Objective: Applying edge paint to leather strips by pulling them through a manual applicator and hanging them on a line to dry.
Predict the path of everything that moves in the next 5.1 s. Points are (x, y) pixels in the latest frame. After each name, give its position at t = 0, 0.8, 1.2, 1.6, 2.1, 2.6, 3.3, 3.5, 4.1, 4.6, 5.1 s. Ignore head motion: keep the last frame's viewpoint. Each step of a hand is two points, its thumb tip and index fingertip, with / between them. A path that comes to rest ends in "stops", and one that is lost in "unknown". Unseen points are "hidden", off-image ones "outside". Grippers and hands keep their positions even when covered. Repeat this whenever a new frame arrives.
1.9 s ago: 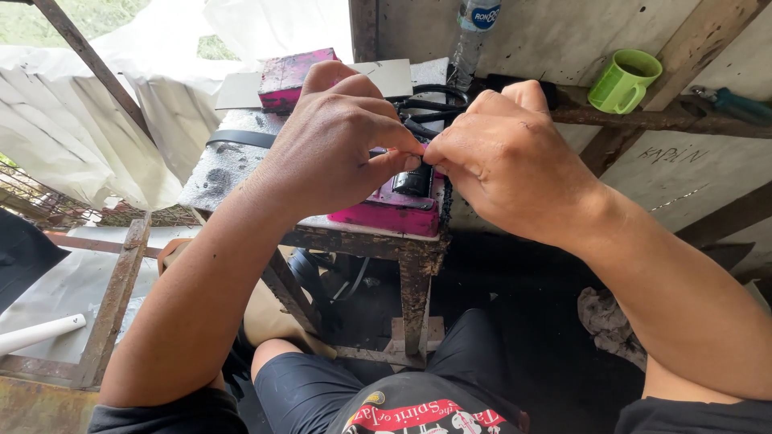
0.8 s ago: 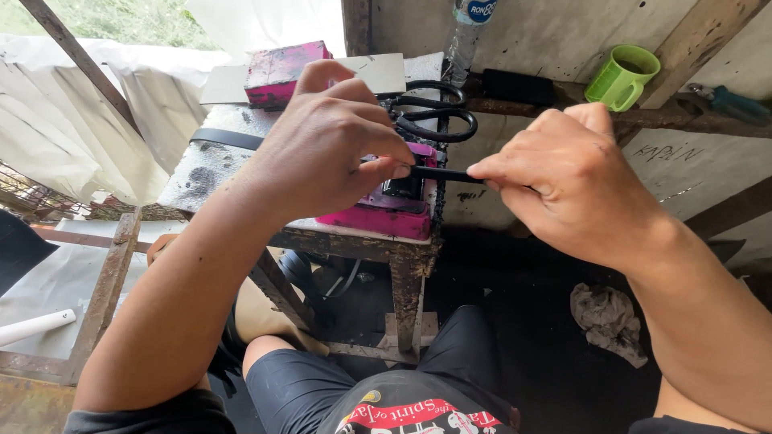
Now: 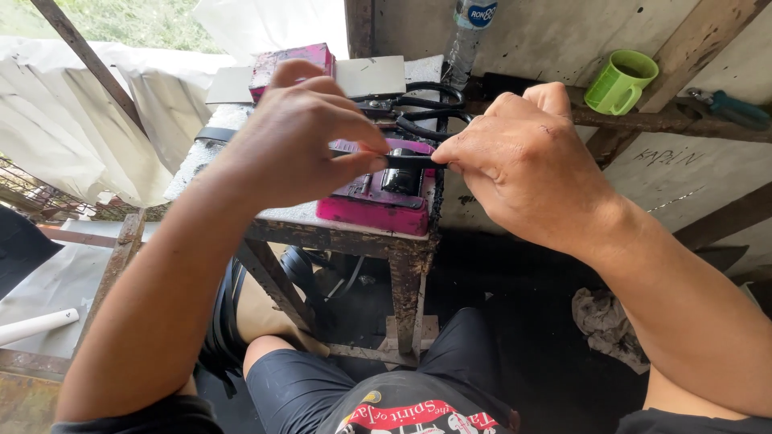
black leather strip: (410, 162) (438, 169) (462, 174) (428, 163) (366, 163) (446, 175) (430, 166) (390, 160) (369, 158) (450, 171) (473, 175)
left hand: (388, 165)/(389, 158) (399, 166)/(396, 164) (426, 165)/(422, 168) (421, 165)/(419, 157) (328, 161)/(325, 159) (402, 169)/(398, 170) (419, 162)/(418, 156) (358, 158)/(356, 153) (331, 151)/(327, 149) (405, 162)/(404, 163) (436, 160)/(433, 159)
right hand: (459, 150)/(437, 164) (507, 163)/(483, 176) (517, 179)/(505, 182) (452, 156)/(438, 164) (442, 157)/(419, 167) (525, 170)/(497, 183) (459, 158)/(436, 159) (450, 153)/(431, 161) (442, 152)/(420, 166) (519, 171)/(502, 178) (528, 161)/(496, 163)

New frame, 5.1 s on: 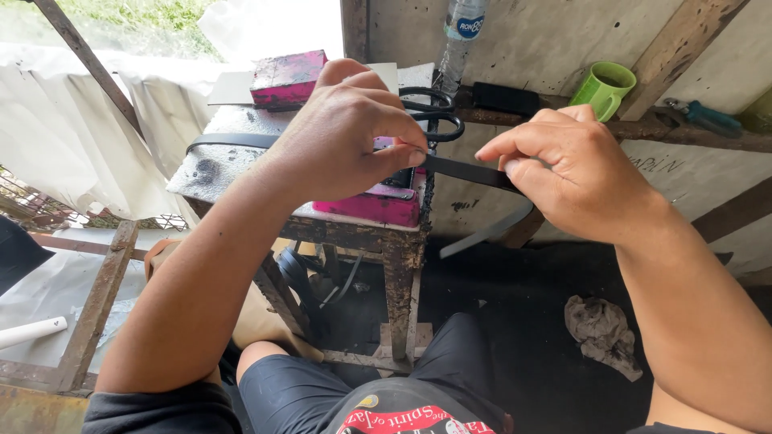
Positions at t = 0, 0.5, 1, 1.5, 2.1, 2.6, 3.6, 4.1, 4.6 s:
black leather strip: (461, 170) (422, 157) (364, 153) (438, 163) (463, 165) (406, 154) (460, 169) (482, 168) (419, 161)
left hand: (426, 155)/(423, 155) (390, 155)/(392, 148) (325, 149)/(320, 146) (394, 158)/(390, 158) (430, 148)/(427, 151) (362, 152)/(364, 145) (410, 160)/(407, 161) (436, 145)/(434, 151) (375, 155)/(373, 153)
right hand: (512, 157)/(482, 160) (465, 159)/(443, 157) (433, 151)/(412, 160) (508, 159)/(486, 168) (504, 152)/(480, 149) (462, 156)/(442, 151) (523, 175)/(506, 175) (537, 160)/(503, 157) (472, 165)/(448, 156)

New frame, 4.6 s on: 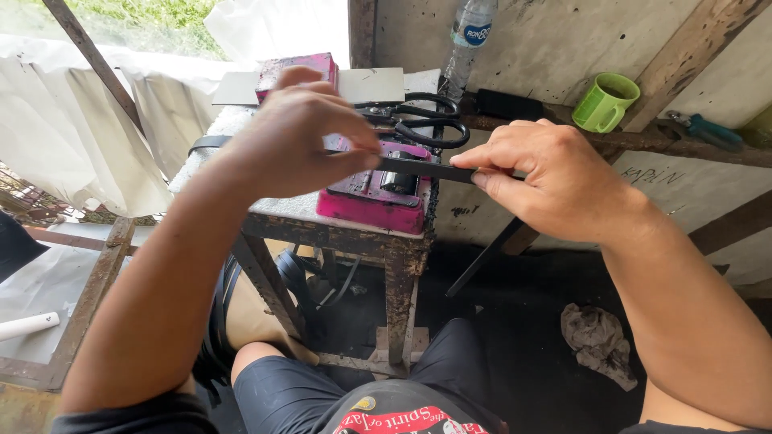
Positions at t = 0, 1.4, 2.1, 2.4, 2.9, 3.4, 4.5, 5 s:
black leather strip: (425, 169) (480, 176) (470, 167) (426, 162) (380, 157) (446, 166) (457, 159) (381, 159)
left hand: (380, 161)/(378, 159) (426, 163)/(421, 162) (456, 156)/(454, 157) (381, 157)/(384, 151) (331, 152)/(329, 150) (390, 158)/(387, 162) (402, 140)/(400, 142) (336, 143)/(332, 145)
right hand: (478, 174)/(454, 164) (547, 181)/(530, 176) (487, 170)/(468, 159) (478, 169)/(462, 161) (453, 170)/(434, 163) (508, 170)/(494, 168) (508, 167)/(485, 162) (449, 173)/(422, 163)

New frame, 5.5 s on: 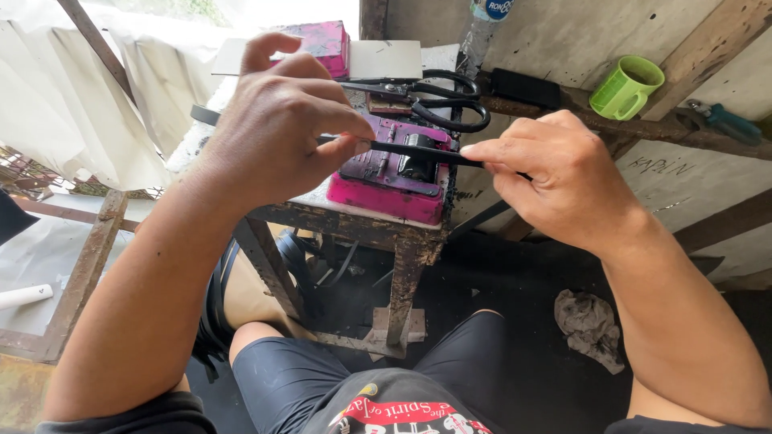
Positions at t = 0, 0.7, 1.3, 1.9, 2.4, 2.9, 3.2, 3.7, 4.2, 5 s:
black leather strip: (422, 153) (499, 166) (513, 160) (439, 153) (431, 152) (503, 164) (510, 166) (444, 150) (412, 145) (508, 159)
left hand: (377, 137)/(368, 147) (446, 149)/(442, 151) (475, 139)/(473, 146) (360, 145)/(361, 141) (353, 137)/(352, 137) (424, 143)/(422, 153) (437, 144)/(431, 147) (365, 121)/(363, 126) (334, 121)/(329, 126) (444, 144)/(440, 149)
right hand: (495, 159)/(468, 157) (554, 170)/(536, 162) (546, 150)/(511, 144) (504, 153)/(481, 147) (500, 158)/(480, 153) (567, 168)/(552, 164) (574, 174)/(561, 169) (509, 160)/(493, 153) (480, 156)/(461, 151) (569, 165)/(555, 157)

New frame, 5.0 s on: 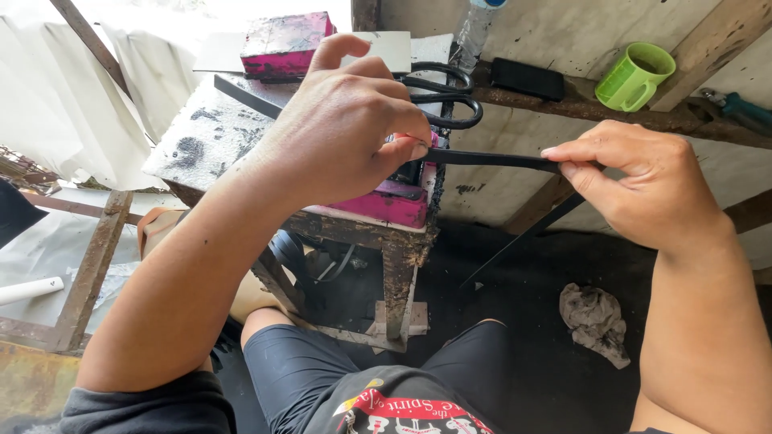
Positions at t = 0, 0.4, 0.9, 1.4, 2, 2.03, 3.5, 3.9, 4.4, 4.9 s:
black leather strip: (497, 159) (521, 155) (470, 156) (412, 148) (496, 160) (500, 161) (445, 151) (394, 149) (458, 158) (501, 163)
left hand: (428, 144)/(425, 150) (450, 125)/(445, 136) (415, 141)/(417, 139) (329, 136)/(325, 140) (414, 146)/(409, 146) (418, 147)/(414, 148) (393, 137)/(390, 135) (313, 137)/(310, 139) (382, 149)/(379, 147) (427, 142)/(424, 137)
right hand: (564, 164)/(549, 156) (572, 141)/(534, 147) (507, 153)/(485, 147) (480, 153)/(460, 149) (553, 159)/(536, 156) (558, 159)/(541, 156) (481, 148)/(459, 140) (456, 151)/(435, 143) (516, 155)/(499, 152) (559, 157)/(536, 150)

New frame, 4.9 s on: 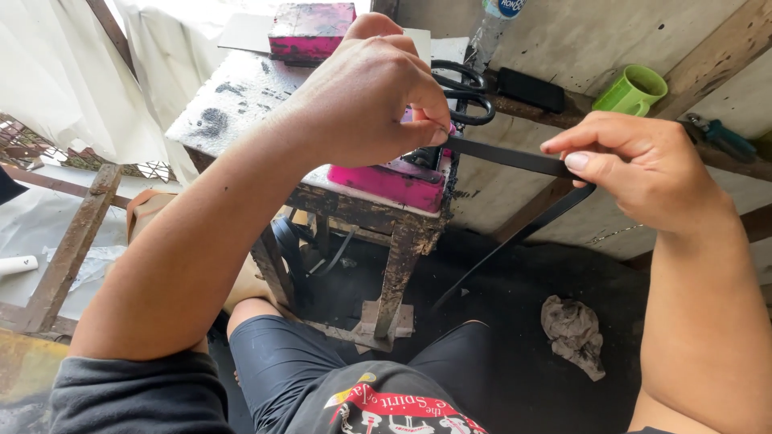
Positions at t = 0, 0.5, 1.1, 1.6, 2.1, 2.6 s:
black leather strip: (519, 159) (496, 150) (447, 139) (512, 152) (545, 154) (656, 196)
left hand: (452, 132)/(448, 129) (464, 125)/(459, 128) (388, 119)/(380, 120) (451, 136)/(451, 137) (483, 143)/(481, 146) (465, 264)/(478, 220)
right hand: (571, 158)/(550, 151) (521, 154)/(501, 142) (493, 151)/(475, 140) (563, 157)/(549, 146) (597, 157)/(583, 147) (678, 138)/(680, 127)

